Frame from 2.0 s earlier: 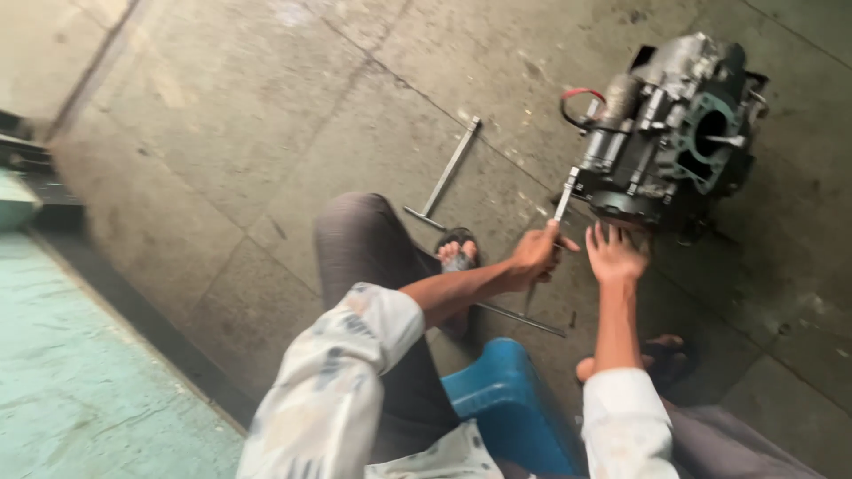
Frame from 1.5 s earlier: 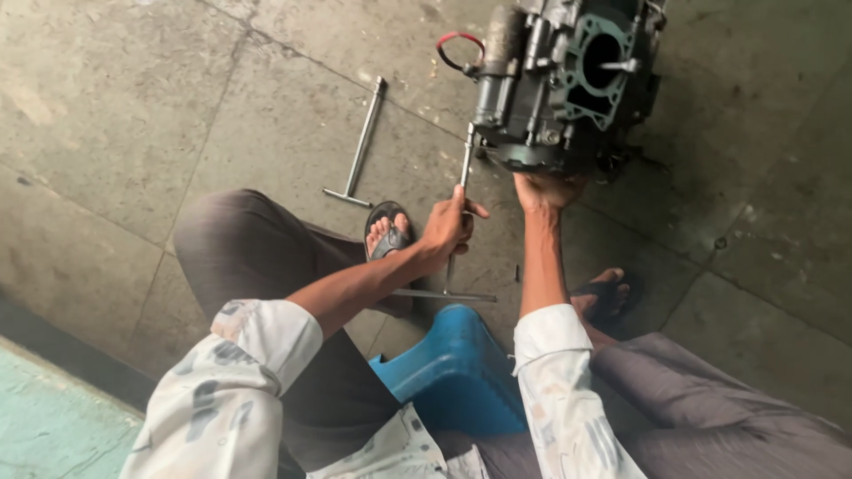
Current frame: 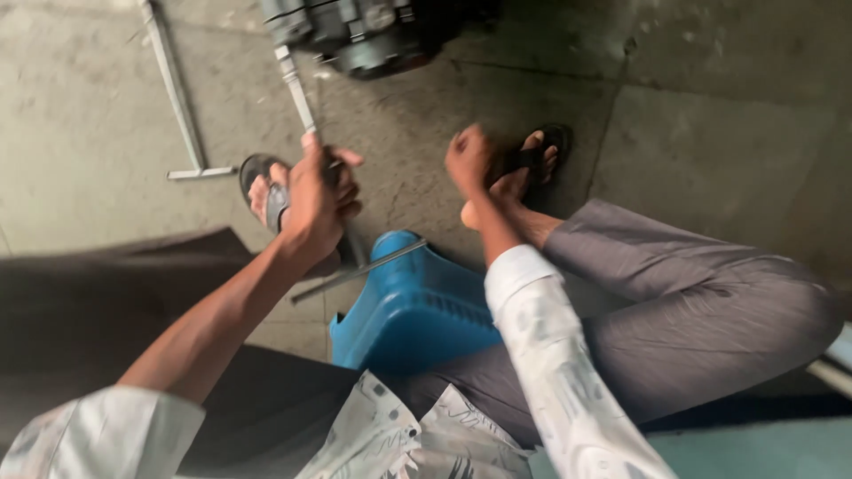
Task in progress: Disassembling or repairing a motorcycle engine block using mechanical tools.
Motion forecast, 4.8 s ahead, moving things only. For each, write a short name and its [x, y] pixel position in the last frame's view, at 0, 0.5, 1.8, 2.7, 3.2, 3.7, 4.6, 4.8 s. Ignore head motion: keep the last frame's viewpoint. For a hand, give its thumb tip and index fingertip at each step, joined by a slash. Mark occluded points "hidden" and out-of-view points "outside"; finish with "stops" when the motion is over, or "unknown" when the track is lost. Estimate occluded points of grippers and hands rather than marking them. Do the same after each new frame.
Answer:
steel T-handle socket wrench: [322, 162] [301, 143] [368, 140] [372, 147] [370, 145] [369, 144] [363, 146] [360, 148]
small dark bolt: [549, 146] [634, 88] [621, 126] stops
left hand: [306, 133]/[353, 163] [285, 123]/[332, 153] [366, 121]/[402, 127] [389, 124]/[406, 127] [382, 110]/[399, 114] [377, 109]/[405, 121] [353, 108]/[395, 112] [351, 108]/[393, 114]
right hand: [457, 137]/[463, 139] [618, 113]/[626, 118] [402, 243]/[410, 217] [404, 241]/[420, 206] [384, 256]/[371, 220] [396, 252]/[387, 254] [389, 224]/[379, 211] [384, 224]/[373, 213]

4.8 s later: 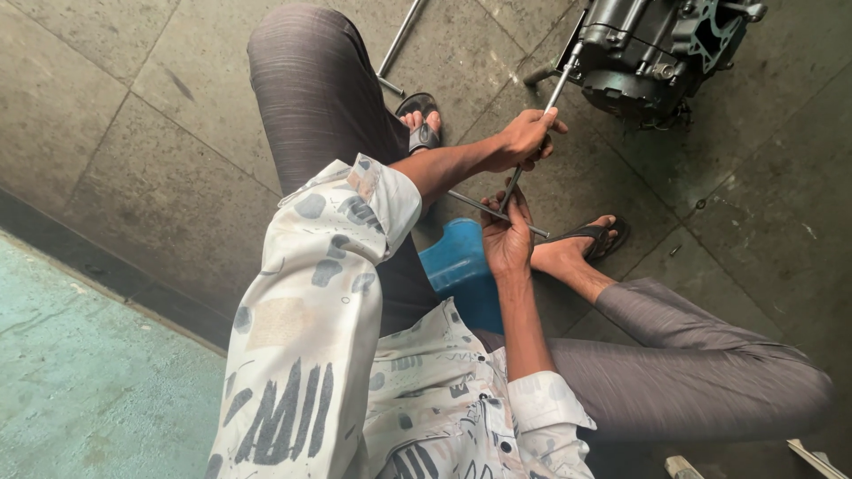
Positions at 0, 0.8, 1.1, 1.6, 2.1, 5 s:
steel T-handle socket wrench: [537, 136] [540, 134] [537, 120] [544, 132] [511, 137] hidden
left hand: [553, 107]/[563, 133] [545, 140]/[539, 157] [543, 127]/[538, 144] [549, 129]/[549, 153] [522, 131]/[530, 162] unknown
right hand: [515, 197]/[510, 184] [498, 198]/[534, 181] [494, 190]/[500, 175] [531, 228]/[536, 221] [459, 219]/[451, 198] [678, 148]/[683, 125]

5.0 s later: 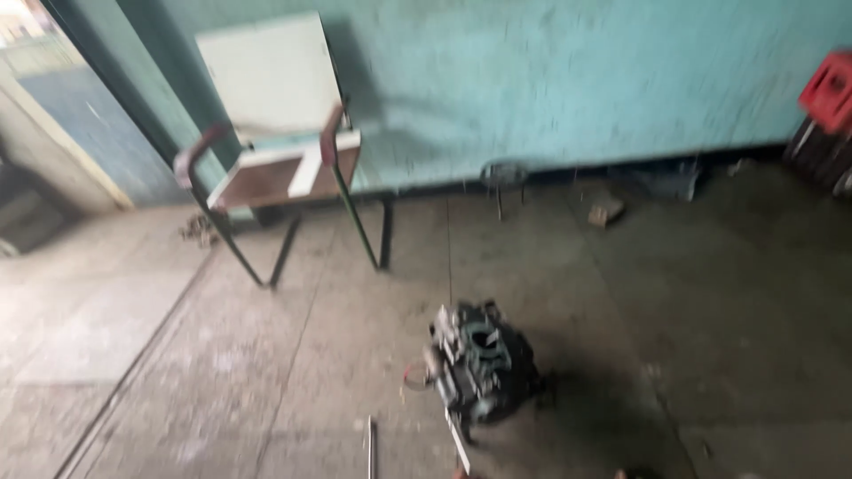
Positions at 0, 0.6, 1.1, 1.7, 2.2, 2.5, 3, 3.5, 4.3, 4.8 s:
right hand: [536, 390]/[530, 377] outside outside outside outside outside outside outside outside outside

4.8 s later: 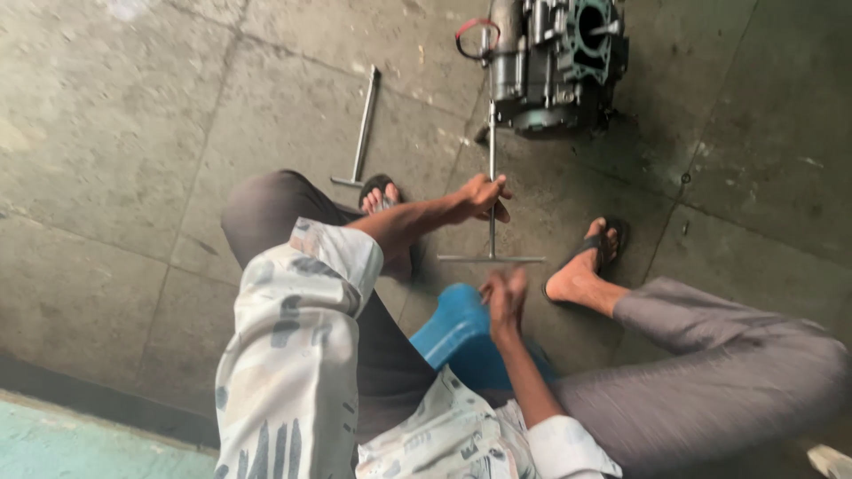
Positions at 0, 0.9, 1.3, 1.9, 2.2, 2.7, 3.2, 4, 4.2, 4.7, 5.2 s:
steel T-handle socket wrench: [493, 181] [489, 173] [494, 175] [459, 178] [443, 179] [446, 175] [448, 176] [446, 199] [449, 185] [467, 174] [476, 174]
small dark bolt: hidden hidden hidden hidden [480, 88] [475, 90] [461, 97] [608, 167] [635, 179] [691, 206] [676, 211]
left hand: [502, 174]/[507, 196] [501, 173]/[505, 197] [503, 182]/[507, 205] [465, 197]/[457, 199] [454, 195]/[447, 201] [456, 193]/[449, 199] [455, 194]/[447, 199] [454, 215]/[454, 229] [459, 200]/[459, 216] [482, 185]/[481, 206] [490, 186]/[489, 207]
right hand: [476, 275]/[487, 267] [473, 267]/[499, 238] [483, 264]/[488, 252] [494, 101]/[491, 104] [490, 91]/[485, 89] [491, 92]/[485, 91] [471, 102]/[463, 101] [662, 234]/[655, 234] [687, 264]/[685, 263] [693, 232]/[693, 227] [718, 234]/[717, 229]

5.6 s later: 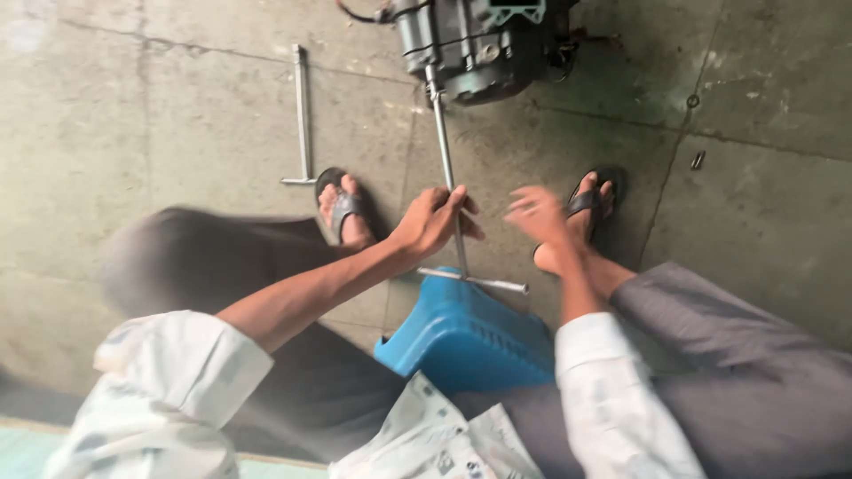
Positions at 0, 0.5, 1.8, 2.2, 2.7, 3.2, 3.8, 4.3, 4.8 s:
steel T-handle socket wrench: [447, 173] [462, 170] [478, 172] [481, 171] [482, 173] [475, 173] [479, 151] [486, 156] [492, 154]
left hand: [465, 185]/[472, 213] [480, 184]/[480, 195] [493, 194]/[489, 202] [493, 195]/[488, 203] [493, 195]/[490, 201] [493, 189]/[490, 195] [539, 318]/[527, 269] [538, 282]/[500, 274] [472, 184]/[470, 171]
right hand: [547, 198]/[522, 190] [483, 250]/[458, 233] [489, 249]/[469, 229] [486, 248]/[474, 232] [484, 246]/[473, 227] [468, 246]/[463, 239] [536, 239]/[516, 210] [490, 230]/[489, 207] [486, 233]/[505, 202]

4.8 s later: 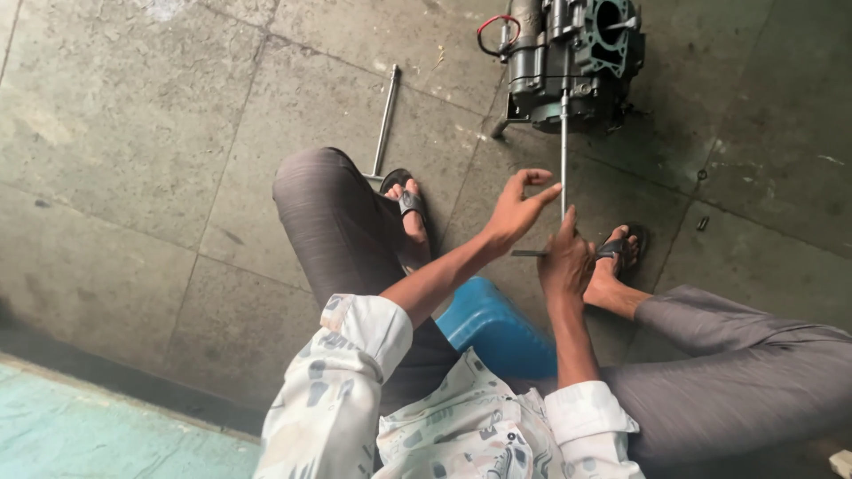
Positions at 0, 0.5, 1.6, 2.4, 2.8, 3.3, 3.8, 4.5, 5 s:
steel T-handle socket wrench: [563, 173] [551, 175] [543, 174] [540, 178] [542, 177] [539, 175] [539, 175] [539, 169] [538, 179]
left hand: [554, 189]/[547, 182] [556, 193]/[558, 206] [550, 181]/[562, 202] [547, 186]/[551, 207] [549, 189]/[549, 209] [544, 191]/[544, 207] [545, 191]/[545, 206] [545, 190]/[550, 200] [550, 188]/[558, 204]
right hand: [550, 235]/[568, 211] [564, 265]/[595, 250] [543, 258]/[555, 235] [552, 246]/[550, 239] [550, 246]/[546, 239] [545, 245]/[539, 242] [544, 244]/[538, 242] [537, 246]/[565, 236] [507, 259]/[500, 248]

